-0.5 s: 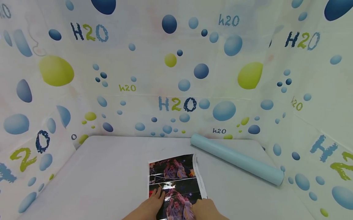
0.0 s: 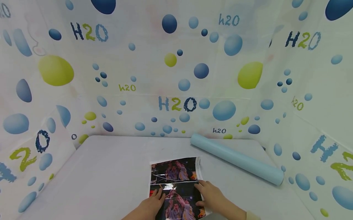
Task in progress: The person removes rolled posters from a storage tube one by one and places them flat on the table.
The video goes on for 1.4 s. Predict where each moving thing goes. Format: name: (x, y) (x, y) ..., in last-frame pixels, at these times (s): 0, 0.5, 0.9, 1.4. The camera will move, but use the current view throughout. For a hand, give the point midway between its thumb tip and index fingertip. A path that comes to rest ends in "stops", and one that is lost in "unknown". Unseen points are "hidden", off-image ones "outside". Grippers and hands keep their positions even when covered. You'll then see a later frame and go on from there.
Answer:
right hand: (191, 195) (190, 179) (191, 177) unknown

